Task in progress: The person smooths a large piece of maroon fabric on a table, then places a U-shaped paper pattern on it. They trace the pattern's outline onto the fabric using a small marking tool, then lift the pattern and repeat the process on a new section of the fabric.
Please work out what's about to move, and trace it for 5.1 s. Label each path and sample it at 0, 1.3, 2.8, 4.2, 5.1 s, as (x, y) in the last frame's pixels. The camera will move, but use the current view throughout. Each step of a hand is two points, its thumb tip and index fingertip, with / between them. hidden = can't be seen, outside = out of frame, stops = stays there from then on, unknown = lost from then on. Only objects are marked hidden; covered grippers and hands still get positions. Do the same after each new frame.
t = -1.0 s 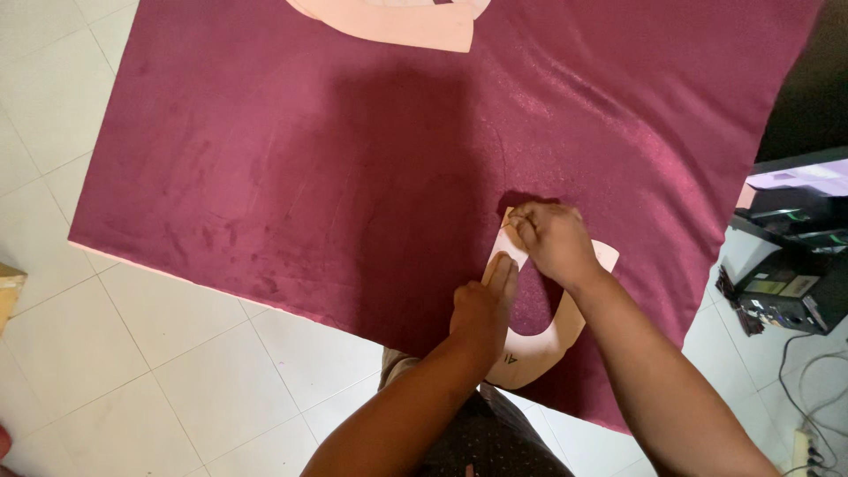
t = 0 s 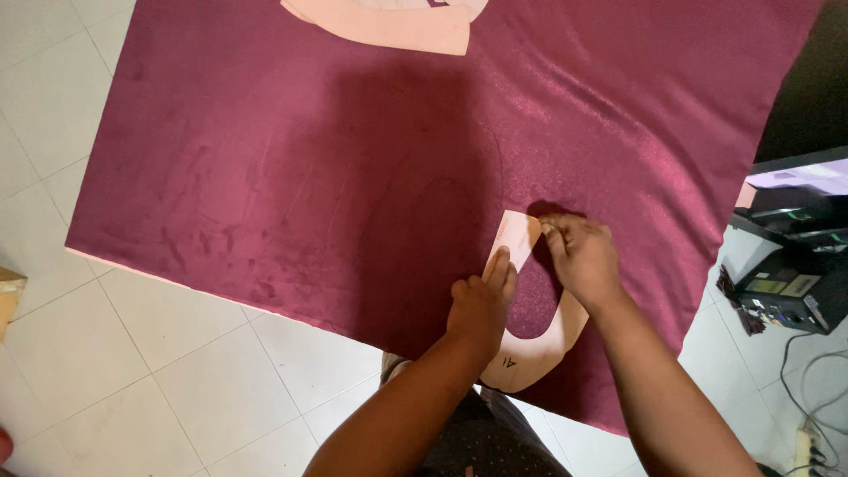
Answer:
small thin marking tool: (547, 224) (552, 227) (535, 259) (512, 333) (563, 304)
right hand: (545, 226)/(544, 219) (556, 231)/(559, 228) (537, 269)/(536, 262) (524, 344)/(521, 335) (567, 313)/(569, 309)

